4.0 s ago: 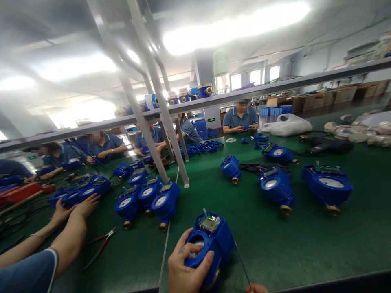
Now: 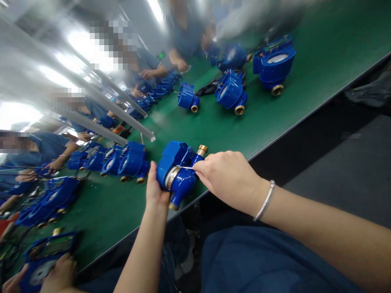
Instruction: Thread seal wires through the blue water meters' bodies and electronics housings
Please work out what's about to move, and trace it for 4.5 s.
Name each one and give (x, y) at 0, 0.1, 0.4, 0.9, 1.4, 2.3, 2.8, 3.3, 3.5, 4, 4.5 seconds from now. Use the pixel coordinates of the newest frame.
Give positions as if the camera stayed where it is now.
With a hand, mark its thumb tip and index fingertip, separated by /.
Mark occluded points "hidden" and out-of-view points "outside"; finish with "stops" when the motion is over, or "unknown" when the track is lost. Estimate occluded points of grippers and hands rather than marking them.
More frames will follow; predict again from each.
blue water meter: (178, 171) (178, 171) (178, 172) (175, 170) (190, 172) (185, 166) (185, 169) (185, 171) (188, 170) (179, 168) (177, 166)
thin screwdriver: (193, 168) (192, 167) (191, 167) (192, 164) (204, 179) hidden hidden (218, 176) (213, 167) (197, 166) (186, 165)
left hand: (156, 161)/(166, 161) (156, 161)/(166, 160) (157, 162)/(164, 161) (155, 161)/(164, 161) (171, 166)/(175, 169) (196, 173)/(169, 164) unknown
right hand: (199, 169)/(201, 175) (199, 166)/(202, 172) (195, 168)/(195, 172) (203, 165)/(205, 175) (206, 180)/(200, 179) unknown

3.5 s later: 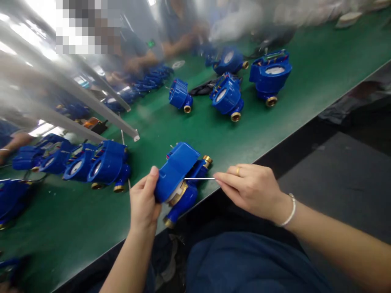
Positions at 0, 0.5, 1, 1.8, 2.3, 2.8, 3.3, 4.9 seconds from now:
blue water meter: (181, 181) (168, 175) (167, 174) (190, 174) (186, 178) (181, 183) (183, 176) (189, 178)
thin screwdriver: (211, 179) (195, 180) (179, 177) (258, 158) (195, 167) (200, 168) (204, 169) hidden
left hand: (155, 166)/(157, 178) (142, 162)/(155, 160) (143, 162)/(158, 162) (198, 184)/(159, 166) (212, 198)/(155, 174) (211, 198)/(157, 173) (205, 194)/(147, 173) (205, 206)/(153, 171)
right hand: (221, 180)/(218, 180) (209, 177)/(208, 184) (188, 178)/(189, 181) (277, 171)/(260, 164) (213, 175)/(225, 177) (192, 171)/(201, 169) (212, 160)/(217, 165) unknown

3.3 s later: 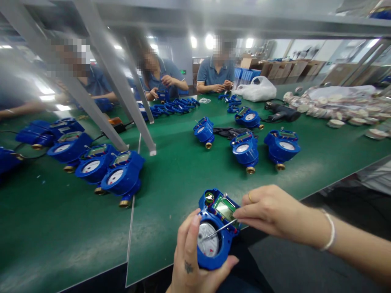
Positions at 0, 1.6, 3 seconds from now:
thin screwdriver: (229, 224) hidden (203, 213)
left hand: (226, 251)/(193, 220) (224, 264)/(198, 219) (215, 257)/(181, 206)

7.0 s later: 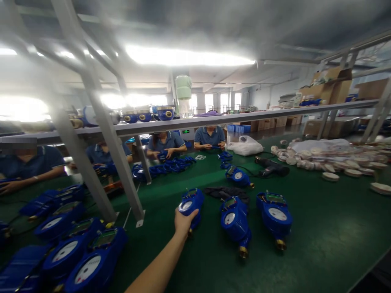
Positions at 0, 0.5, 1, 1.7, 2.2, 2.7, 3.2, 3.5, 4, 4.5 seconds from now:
blue water meter: (191, 208) outside outside outside outside outside outside outside stops
thin screwdriver: hidden hidden (237, 292) outside outside outside outside outside outside outside
left hand: (196, 209)/(183, 205) outside outside outside (123, 285)/(122, 290) (125, 283)/(125, 287) (124, 283)/(128, 282) (126, 281)/(127, 282) (131, 279)/(133, 282) (131, 278)/(132, 283)

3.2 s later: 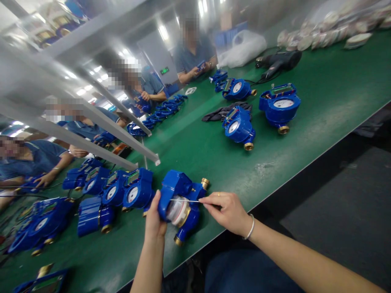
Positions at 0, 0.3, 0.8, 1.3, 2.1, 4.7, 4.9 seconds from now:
thin screwdriver: (197, 201) (209, 202) (211, 203) (197, 200) (182, 200) hidden (192, 216)
left hand: (161, 192)/(164, 191) (162, 191)/(163, 191) (164, 189)/(167, 190) (164, 188)/(167, 190) (165, 189)/(168, 190) (161, 190)/(165, 201) (162, 190)/(171, 193)
right hand: (207, 203)/(200, 202) (218, 204)/(210, 205) (219, 205)/(211, 206) (204, 201)/(199, 203) (189, 201)/(187, 203) (179, 211)/(187, 215) (195, 218)/(197, 222)

